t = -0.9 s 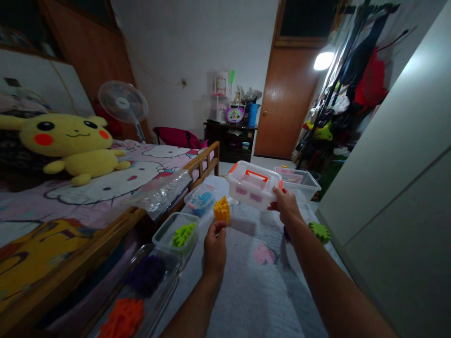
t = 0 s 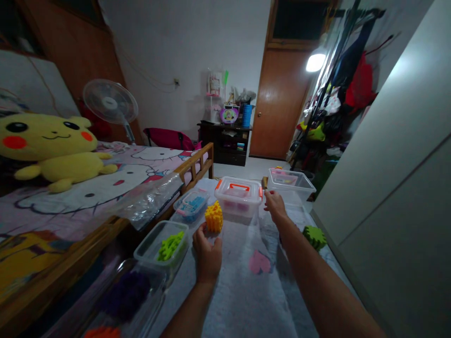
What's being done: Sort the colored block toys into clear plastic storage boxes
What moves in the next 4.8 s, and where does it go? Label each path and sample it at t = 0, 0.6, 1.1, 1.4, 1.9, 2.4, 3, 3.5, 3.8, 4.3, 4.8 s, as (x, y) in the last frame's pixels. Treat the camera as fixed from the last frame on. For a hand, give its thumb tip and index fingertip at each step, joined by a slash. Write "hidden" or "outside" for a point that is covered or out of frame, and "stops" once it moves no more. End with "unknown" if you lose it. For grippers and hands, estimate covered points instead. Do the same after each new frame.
large clear open box: (290, 185) (290, 185) (290, 185) (292, 183) (299, 182) (307, 202) (268, 280) stops
left hand: (215, 237)/(207, 224) (225, 243)/(224, 232) (276, 209)/(278, 195) (275, 195)/(283, 185) (282, 189)/(286, 189) (274, 223)/(279, 222) (227, 309)/(236, 312) (208, 243)/(205, 228) (216, 233)/(209, 214) (223, 217)/(214, 201) (223, 220)/(217, 208)

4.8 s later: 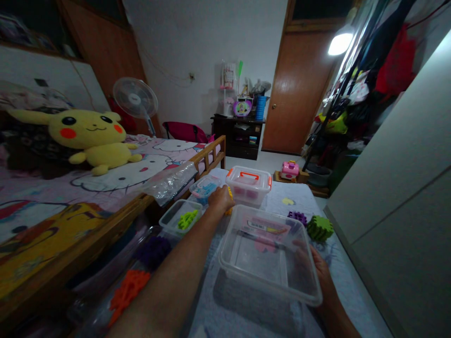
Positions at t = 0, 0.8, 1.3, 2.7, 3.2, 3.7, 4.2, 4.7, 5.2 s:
bunch of yellow blocks: (230, 194) (267, 221) (261, 258) hidden (248, 264) (249, 264) (248, 264) (245, 264) (244, 265)
left hand: (232, 204)/(228, 193) (261, 237)/(269, 220) (249, 269)/(262, 262) unknown

